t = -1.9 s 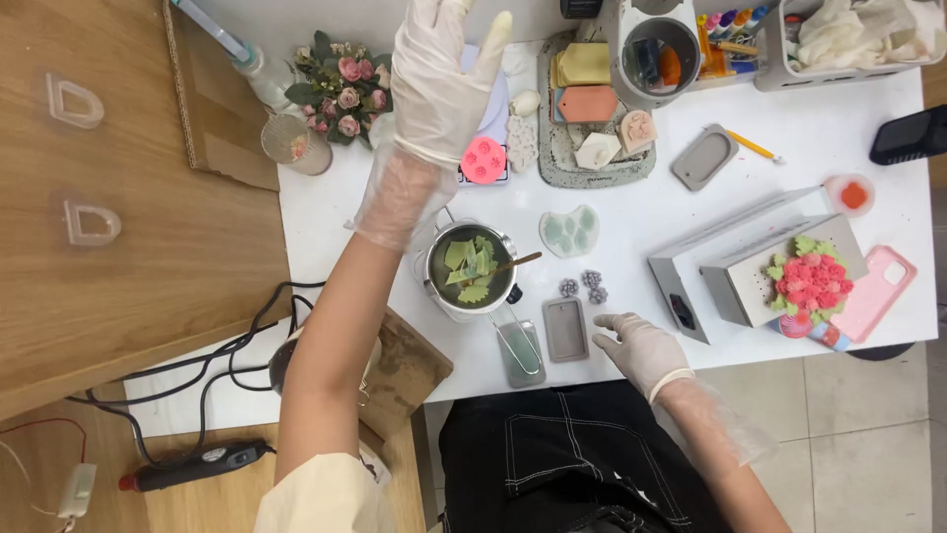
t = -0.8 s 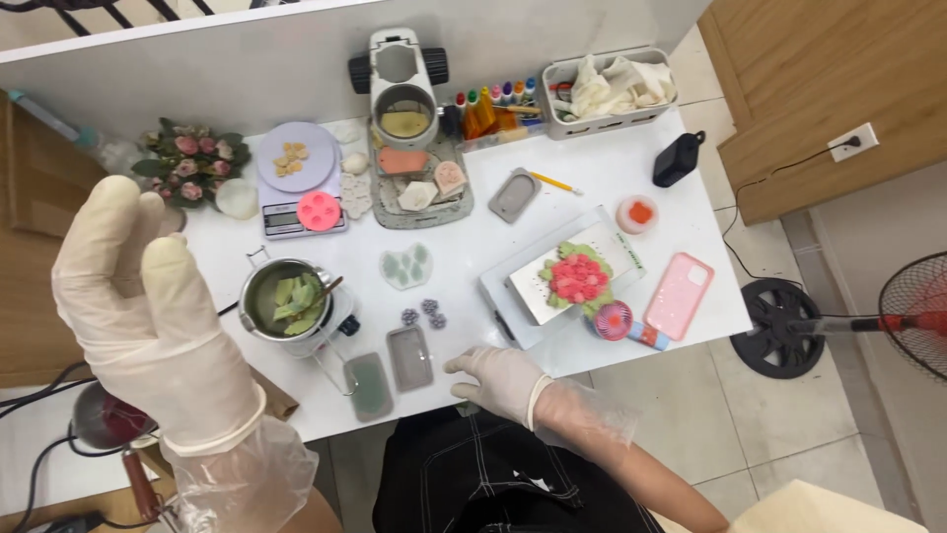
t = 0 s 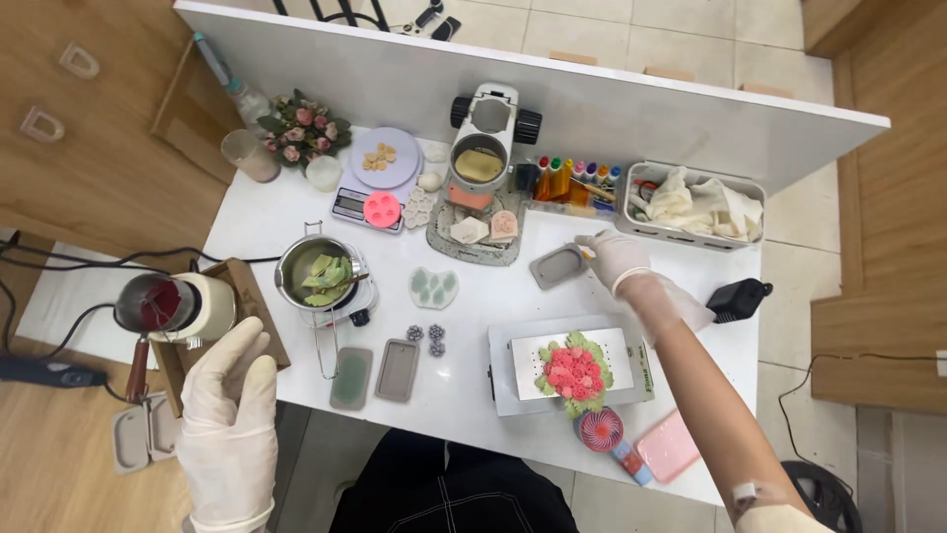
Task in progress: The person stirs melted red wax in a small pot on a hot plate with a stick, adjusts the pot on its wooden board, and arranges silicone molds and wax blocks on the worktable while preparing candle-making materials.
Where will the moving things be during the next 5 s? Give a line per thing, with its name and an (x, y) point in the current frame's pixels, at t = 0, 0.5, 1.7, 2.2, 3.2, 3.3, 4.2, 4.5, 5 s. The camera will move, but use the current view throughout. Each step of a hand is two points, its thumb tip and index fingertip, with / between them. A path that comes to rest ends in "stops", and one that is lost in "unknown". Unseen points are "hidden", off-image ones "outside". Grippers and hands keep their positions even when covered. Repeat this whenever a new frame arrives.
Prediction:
grey silicone mold with oval cavity: (558, 266) (545, 260) (122, 364) (163, 348) (202, 375) (198, 384) (275, 278) (285, 277) (285, 279)
yellow craft knife: (587, 252) (587, 252) (587, 252) (587, 252) (578, 249) (581, 248) (272, 272) (286, 264) (276, 262)
left hand: (271, 367)/(247, 330) (281, 387)/(265, 358) (123, 314)/(163, 307) (110, 302)/(182, 291) (147, 344)/(211, 310) (145, 352)/(211, 317) (253, 244)/(292, 236) (264, 242)/(307, 241) (265, 243)/(308, 242)
right hand: (587, 262)/(577, 242) (559, 246)/(560, 242) (112, 329)/(64, 307) (221, 351)/(212, 334) (584, 259)/(589, 249) (590, 258)/(595, 248) (309, 310)/(282, 270) (312, 297)/(292, 257) (304, 299)/(288, 262)

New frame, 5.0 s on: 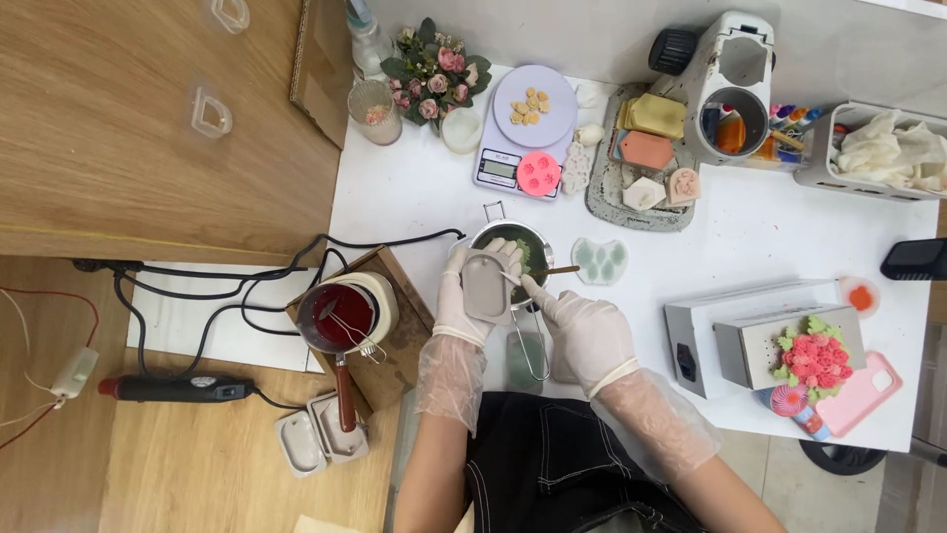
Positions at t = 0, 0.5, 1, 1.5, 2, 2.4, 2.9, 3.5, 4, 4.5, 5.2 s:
grey silicone mold with oval cavity: (485, 287) (484, 289) (488, 295) (497, 291) (513, 295) (521, 291) (520, 278) (520, 279) (522, 282) (521, 282) (511, 294)
yellow craft knife: (516, 281) (526, 289) (543, 296) (538, 294) (553, 286) (553, 282) (546, 280) (552, 282) (554, 281) (550, 285) (537, 280)
left hand: (458, 247)/(500, 240) (458, 250)/(499, 245) (462, 250)/(508, 248) (472, 247)/(504, 247) (503, 259)/(514, 238) (508, 253)/(519, 236) (506, 257)/(506, 236) (511, 252)/(511, 236) (510, 253)/(510, 236) (499, 253)/(506, 233) (501, 252)/(501, 233)
right hand: (554, 322)/(525, 278) (549, 317)/(526, 279) (554, 319)/(529, 279) (539, 314)/(521, 281) (546, 312)/(532, 269) (550, 310)/(535, 267) (536, 307)/(527, 274) (548, 321)/(536, 266) (551, 324)/(543, 261) (540, 326)/(533, 270) (539, 322)/(523, 266)

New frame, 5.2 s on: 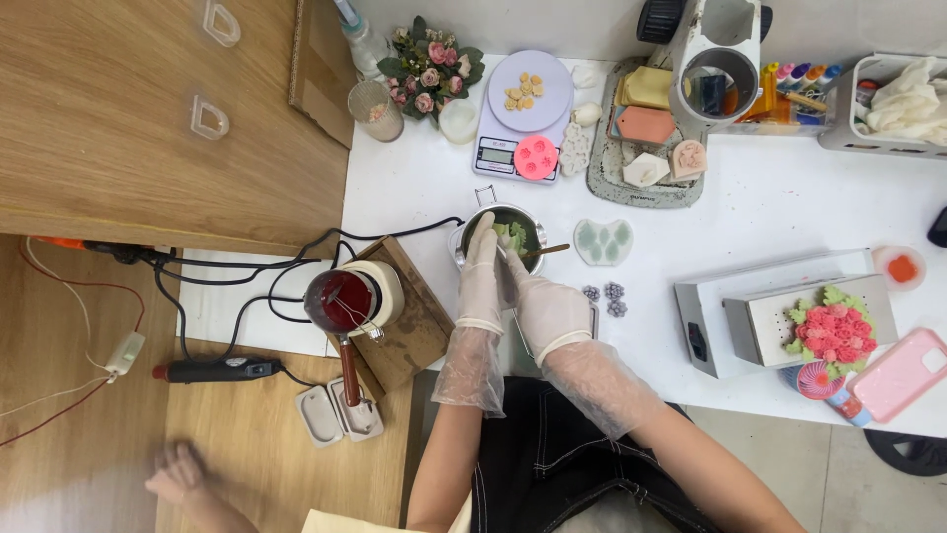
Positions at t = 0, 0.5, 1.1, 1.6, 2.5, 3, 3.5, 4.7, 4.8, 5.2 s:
grey silicone mold with oval cavity: (502, 275) (502, 274) (490, 268) (474, 273) outside (866, 212) (887, 221) stops
yellow craft knife: (503, 255) (507, 253) (520, 255) (552, 299) outside (866, 213) (915, 219) outside outside (904, 152)
pink and blue handheld fan: (829, 389) (829, 389) (829, 389) (829, 389) (829, 389) (829, 389) (829, 389) outside outside (921, 156)
left hand: (488, 234)/(491, 216) (497, 225)/(499, 212) (479, 216)/(485, 216) (438, 240)/(461, 233) (657, 325)/(655, 315) (717, 349)/(699, 336) (715, 349)/(697, 336) (659, 348)/(650, 339) (652, 349)/(641, 338) (605, 385)/(597, 373)
right hand: (529, 302)/(510, 246) (534, 288)/(514, 245) (542, 291)/(529, 255) (538, 309)/(549, 289) outside (863, 218)/(848, 214) (909, 228)/(917, 217) outside outside (929, 162)/(926, 152)

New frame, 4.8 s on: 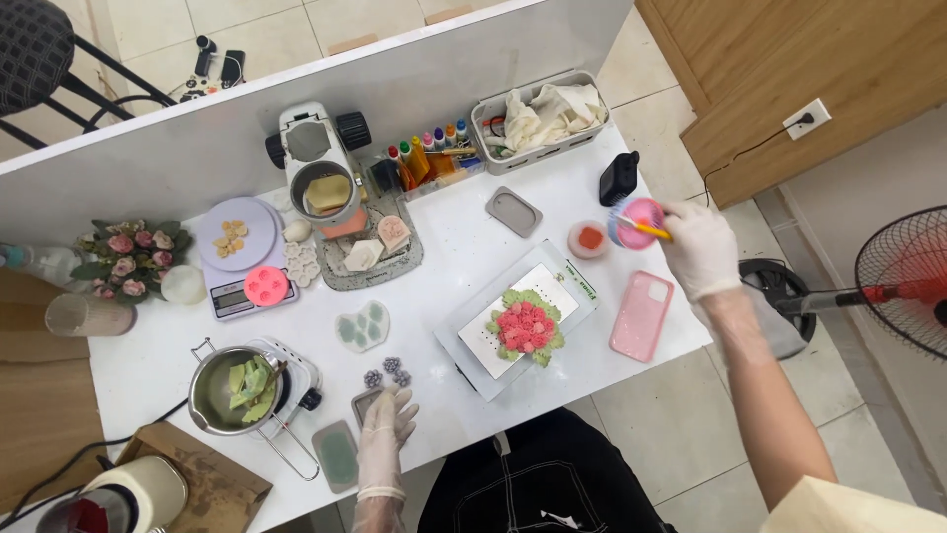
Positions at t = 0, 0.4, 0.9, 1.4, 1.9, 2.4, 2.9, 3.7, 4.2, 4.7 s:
yellow craft knife: (650, 230) (534, 150) (632, 163) (672, 318) (731, 151) (562, 57) (658, 145) (630, 61) (646, 46) (642, 50)
pink and blue handheld fan: (641, 224) (529, 156) (536, 147) stops
pink phone case: (642, 315) (642, 315) (642, 315) (639, 319) (677, 184) (531, 99) (536, 110) stops
black portable speaker: (618, 178) (618, 178) (618, 178) (618, 178) (618, 178) (618, 178) (632, 196) (627, 105) (625, 91) (622, 86)
left hand: (386, 398)/(396, 388) (386, 445)/(393, 434) (407, 416)/(414, 408) (422, 374)/(429, 367) (408, 382)/(417, 375) (386, 432)/(391, 423) (412, 397)/(418, 389) (405, 423)/(409, 415) (421, 413)/(426, 406) (425, 401)/(430, 395)
right hand: (662, 233)/(662, 222) (553, 150)/(548, 144) (622, 167)/(635, 159) (658, 336)/(668, 339) (725, 170)/(735, 170) (574, 78)/(580, 64) (641, 181)/(670, 176) (632, 95)/(644, 81) (628, 74)/(645, 73) (623, 76)/(637, 75)

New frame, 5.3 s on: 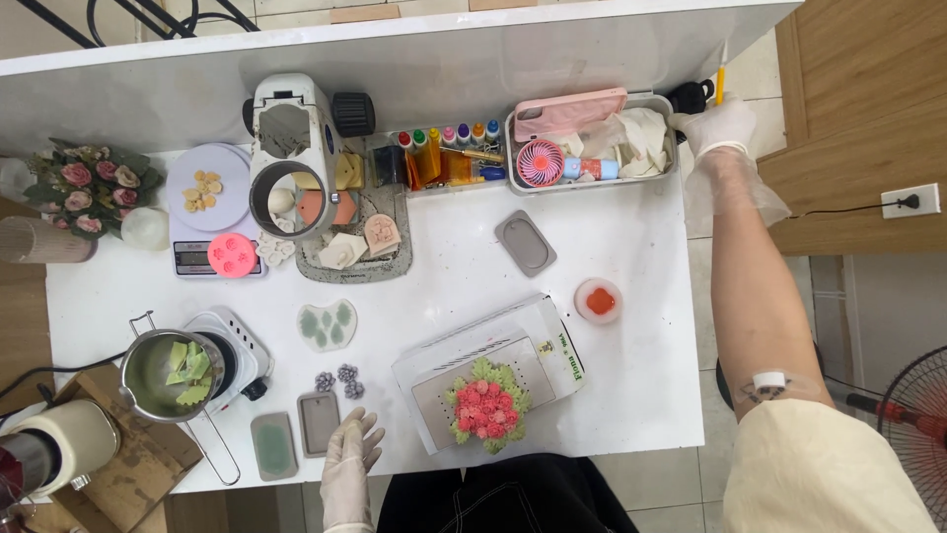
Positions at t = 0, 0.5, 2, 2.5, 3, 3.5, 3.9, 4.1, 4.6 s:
yellow craft knife: (721, 83) (723, 222) (717, 370) (731, 348) (766, 313) (796, 312) (610, 353) (478, 383) (387, 392)
box stack topped with wax flowers: (487, 381) (487, 381) (601, 372) (609, 373) (628, 360) stops
left hand: (351, 426)/(362, 413) (357, 403)/(367, 391) (504, 347)/(507, 345) (512, 372)/(509, 371) (456, 451)/(454, 442) (419, 479)/(424, 467) outside outside outside
right hand: (670, 119)/(705, 114) (676, 217)/(699, 207) (681, 364)/(677, 383) (707, 357)/(715, 370) (732, 324)/(727, 327) (752, 309)/(744, 321) (644, 302)/(639, 303) (437, 375)/(454, 370) (355, 389)/(380, 384)

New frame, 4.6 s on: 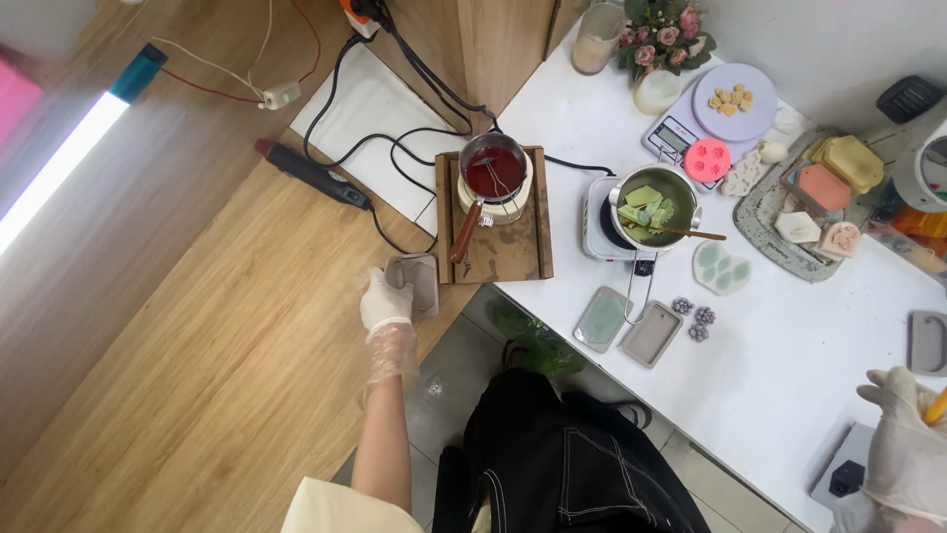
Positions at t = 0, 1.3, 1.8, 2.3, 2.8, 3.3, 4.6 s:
grey silicone mold with oval cavity: (928, 342) (927, 376) (905, 400) (780, 432) (765, 417) (815, 407) (691, 351)
yellow craft knife: (935, 407) outside outside (803, 433) (821, 430) (852, 428) outside
grey silicone mold with rounded cavity: (402, 277) (738, 394) (739, 374) (724, 384) (750, 394) (798, 402) (690, 346)
grey silicone mold with tag-shaped cavity: (423, 286) (771, 433) (778, 409) (748, 413) (757, 408) (806, 406) (696, 352)
left hand: (414, 282)/(381, 272) (770, 429)/(726, 388) (776, 404)/(729, 371) (762, 400)/(705, 364) (778, 406)/(757, 375) (822, 407)/(790, 363) (714, 377)/(690, 319)
right hand: (894, 377)/(879, 387) outside (935, 421)/(934, 421) (778, 442)/(789, 449) (793, 422)/(783, 428) (845, 425)/(829, 412) outside

